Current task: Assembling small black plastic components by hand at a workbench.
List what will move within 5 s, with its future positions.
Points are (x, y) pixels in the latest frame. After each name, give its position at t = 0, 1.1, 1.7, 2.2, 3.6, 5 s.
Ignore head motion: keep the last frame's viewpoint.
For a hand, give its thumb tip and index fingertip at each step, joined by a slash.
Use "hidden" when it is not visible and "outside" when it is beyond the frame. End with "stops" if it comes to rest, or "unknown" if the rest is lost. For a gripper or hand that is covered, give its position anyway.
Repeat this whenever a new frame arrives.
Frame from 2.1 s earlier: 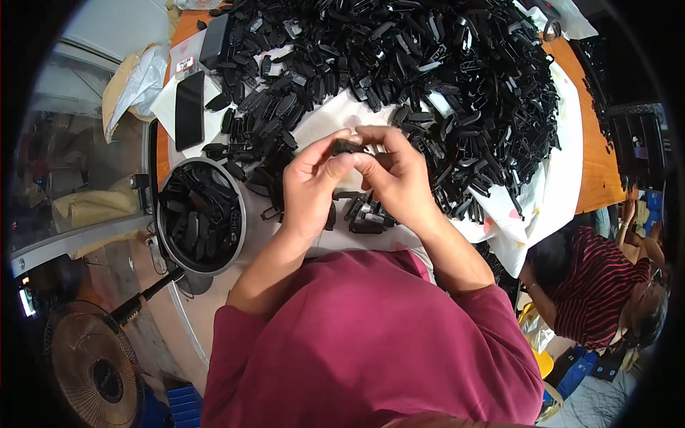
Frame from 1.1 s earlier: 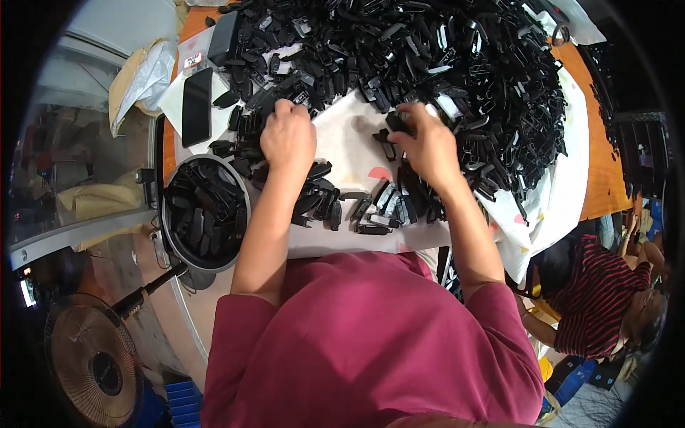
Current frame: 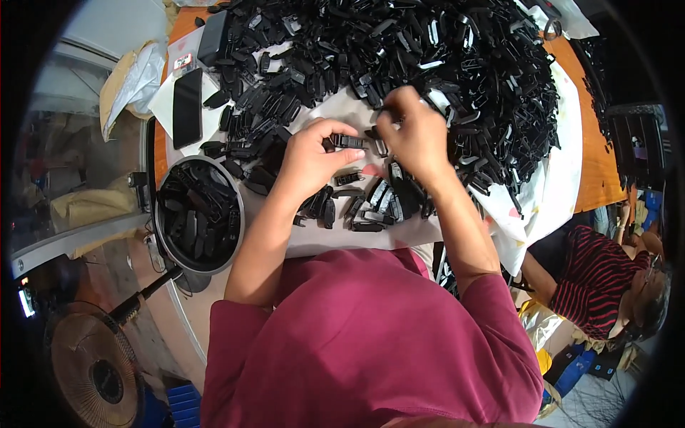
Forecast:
black plastic clip base: (346, 141) (362, 146) (339, 151) hidden hidden hidden
black plastic clip cover: (387, 117) (382, 142) (342, 146) hidden hidden hidden
black plastic clip base: hidden hidden hidden hidden (328, 130) (361, 132)
black plastic clip cover: hidden hidden hidden (381, 136) (365, 138) (373, 137)
left hand: (355, 152)/(349, 130) (369, 158)/(369, 127) (313, 134)/(328, 137) (293, 111)/(288, 111) (330, 138)/(329, 111) (363, 145)/(361, 126)
right hand: (388, 117)/(392, 103) (397, 163)/(384, 133) (383, 149)/(387, 129) (403, 121)/(404, 112) (365, 147)/(368, 129) (373, 153)/(376, 129)

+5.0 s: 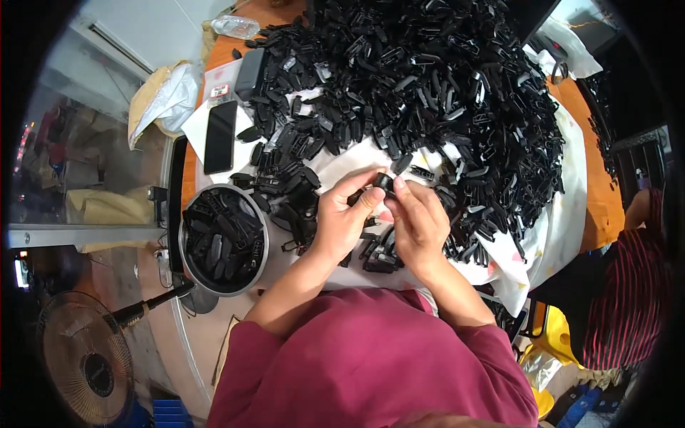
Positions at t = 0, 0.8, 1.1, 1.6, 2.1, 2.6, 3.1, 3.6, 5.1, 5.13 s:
black plastic clip base: (380, 182) (225, 209) hidden hidden hidden hidden hidden hidden hidden hidden
black plastic clip cover: (391, 187) (225, 209) hidden hidden hidden hidden hidden hidden hidden hidden
black plastic clip base: hidden hidden hidden (370, 188) (373, 196) (382, 201) (380, 174) hidden hidden hidden
black plastic clip cover: hidden (366, 184) (382, 188) (385, 192) (390, 198) (384, 197) (382, 171) hidden hidden hidden
black plastic clip base: (365, 222) (365, 222) (365, 222) (365, 222) (365, 222) (365, 222) (365, 222) (368, 215) (384, 207) (384, 209)
black plastic clip cover: hidden hidden hidden hidden hidden hidden hidden (415, 190) (385, 203) (385, 205)
left hand: (381, 194)/(380, 177) (243, 210)/(228, 194) (314, 186)/(310, 176) (370, 199)/(365, 169) (375, 207)/(371, 182) (368, 191)/(374, 176) (358, 167)/(373, 152) (362, 220)/(360, 207) (373, 198)/(382, 183) (372, 198)/(382, 184)
right hand: (390, 201)/(394, 181) (370, 190)/(370, 174) (380, 191)/(379, 175) (383, 204)/(382, 177) (405, 206)/(396, 186) (388, 210)/(389, 189) (386, 183)/(386, 165) (425, 203)/(418, 198) (391, 217)/(395, 198) (391, 218)/(393, 202)

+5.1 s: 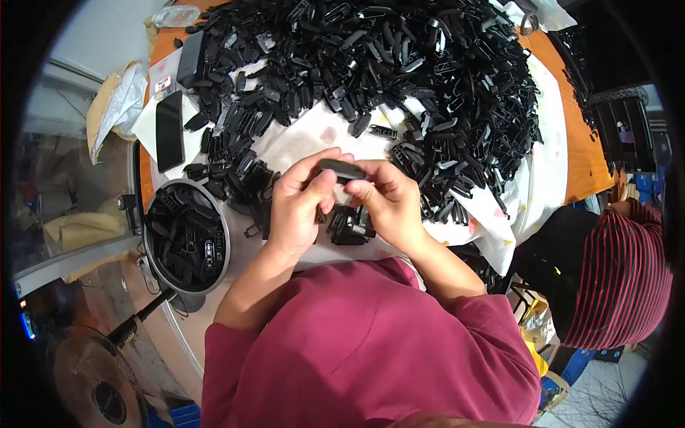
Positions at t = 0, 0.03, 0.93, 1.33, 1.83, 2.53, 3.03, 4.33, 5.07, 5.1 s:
black plastic clip base: hidden hidden (298, 183) (336, 167) (339, 162) (343, 176) (177, 208) hidden hidden hidden
black plastic clip cover: hidden hidden (402, 124) (349, 160) (367, 158) (347, 172) (177, 208) hidden hidden hidden
black plastic clip base: hidden hidden hidden hidden hidden hidden hidden (299, 152) (334, 170) (335, 165)
black plastic clip cover: hidden hidden hidden hidden hidden hidden (389, 132) (351, 143) (352, 163) (352, 158)
left hand: (326, 165)/(336, 148) (325, 166)/(336, 149) (294, 190)/(292, 188) (326, 161)/(326, 150) (340, 178)/(332, 149) (324, 172)/(336, 157) (186, 200)/(172, 193) (294, 155)/(288, 133) (331, 184)/(328, 165) (333, 185)/(329, 166)
right hand: (352, 183)/(353, 163) (352, 185)/(352, 167) (401, 132)/(405, 113) (345, 177)/(346, 152) (374, 172)/(370, 148) (348, 188)/(352, 165) (390, 142)/(395, 131) (359, 151)/(349, 135) (349, 175)/(348, 153) (349, 174)/(348, 153)

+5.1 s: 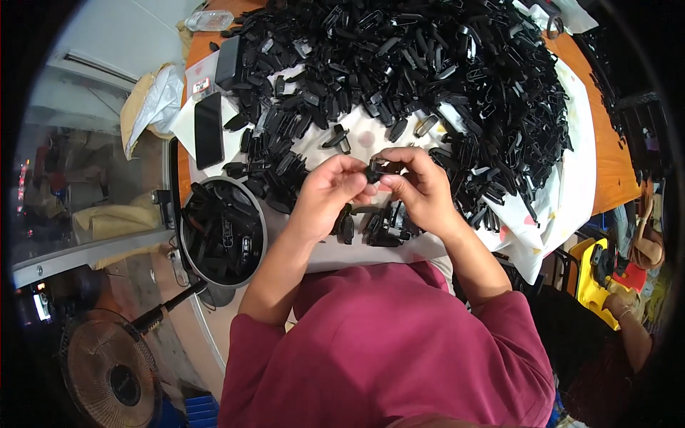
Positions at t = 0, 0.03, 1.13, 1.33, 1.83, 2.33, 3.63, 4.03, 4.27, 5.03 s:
black plastic clip cover: (387, 166) (388, 162) (373, 162) (370, 178) hidden hidden hidden hidden hidden hidden
black plastic clip base: (397, 129) (397, 129) (397, 129) (397, 129) (397, 129) (395, 134) (387, 158) (383, 178) (348, 166) hidden
black plastic clip cover: hidden hidden hidden hidden (420, 123) (435, 121) (400, 162) (382, 174) (344, 166) hidden
black plastic clip cover: hidden hidden hidden hidden hidden hidden hidden hidden (448, 125) (412, 137)
left hand: (367, 185)/(365, 168) (368, 186)/(365, 168) (367, 171)/(367, 148) (349, 172)/(358, 158) (336, 143)/(335, 137) (393, 149)/(380, 140) (392, 168)/(393, 143) (356, 160)/(374, 152) (345, 136)/(347, 137) (400, 142)/(387, 129)
right hand: (385, 178)/(384, 156) (384, 177)/(384, 156) (386, 188)/(381, 161) (374, 194)/(378, 175) (433, 129)/(426, 121) (429, 128)/(433, 118) (415, 176)/(406, 150) (385, 189)/(388, 183) (455, 137)/(462, 131) (414, 150)/(414, 129)

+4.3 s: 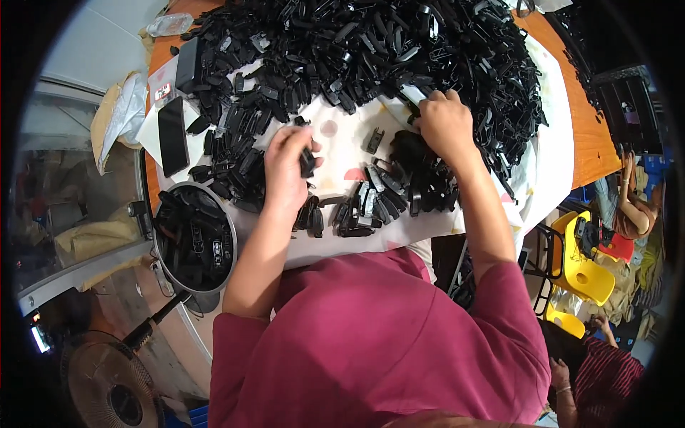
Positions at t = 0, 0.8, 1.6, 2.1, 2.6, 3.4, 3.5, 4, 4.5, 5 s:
black plastic clip base: hidden (347, 127) (353, 137) (351, 149) (356, 159) (249, 186) (172, 218) hidden hidden hidden
black plastic clip cover: (412, 108) (372, 124) (375, 141) (366, 153) (368, 158) (251, 183) (172, 218) hidden hidden hidden
black plastic clip base: hidden hidden hidden hidden hidden (295, 183) (295, 183) (303, 183) (307, 163) (328, 172)
black plastic clip cover: hidden hidden hidden hidden hidden (331, 201) (331, 201) (324, 203) (345, 154) (341, 166)
left hand: (304, 130)/(307, 131) (360, 130)/(346, 118) (358, 153)/(345, 128) (353, 163)/(349, 143) (353, 169)/(349, 149) (240, 197)/(230, 184) (189, 206)/(176, 198) (300, 187)/(306, 173) (314, 177)/(312, 144) (337, 189)/(328, 156)
right hand: (420, 120)/(427, 112) (376, 137)/(373, 115) (385, 152)/(380, 129) (381, 169)/(368, 145) (367, 180)/(378, 145) (352, 190)/(354, 139) (373, 160)/(377, 122) (341, 196)/(340, 185) (349, 149)/(341, 127) (361, 147)/(355, 149)

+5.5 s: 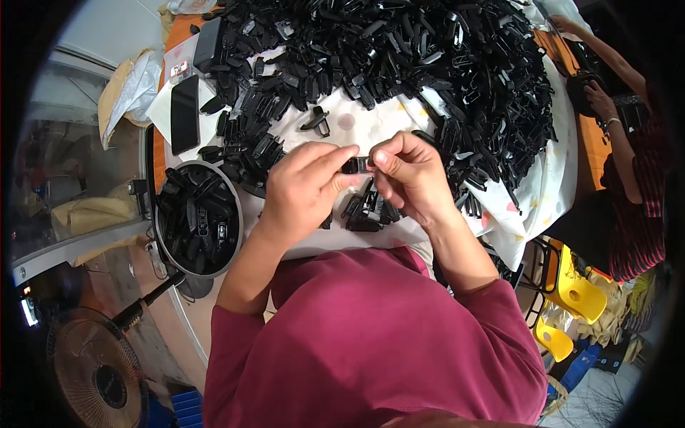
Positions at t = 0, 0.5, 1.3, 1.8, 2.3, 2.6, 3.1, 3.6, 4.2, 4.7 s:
black plastic clip base: hidden hidden (329, 216) (342, 188) (345, 164) (347, 167) (349, 176) (349, 185) hidden hidden
black plastic clip cover: hidden hidden (398, 138) (374, 175) (369, 165) (373, 168) (368, 175) (353, 179) hidden hidden
black plastic clip base: hidden hidden hidden hidden hidden hidden hidden hidden (319, 178) (336, 175)
black plastic clip cover: hidden hidden hidden hidden hidden hidden hidden hidden (337, 157) (360, 149)
left hand: (355, 179)/(356, 148) (337, 170)/(347, 152) (322, 191)/(311, 179) (338, 194)/(334, 187) (348, 179)/(343, 151) (355, 186)/(346, 156) (358, 190)/(349, 160) (334, 188)/(341, 166) (311, 194)/(301, 186) (330, 183)/(333, 165)
right hand: (377, 152)/(381, 162) (362, 182)/(360, 173) (389, 139)/(394, 127) (385, 171)/(373, 153) (376, 179)/(372, 148) (378, 182)/(375, 154) (386, 183)/(375, 161) (356, 196)/(359, 174) (344, 160)/(340, 150) (360, 144)/(358, 140)

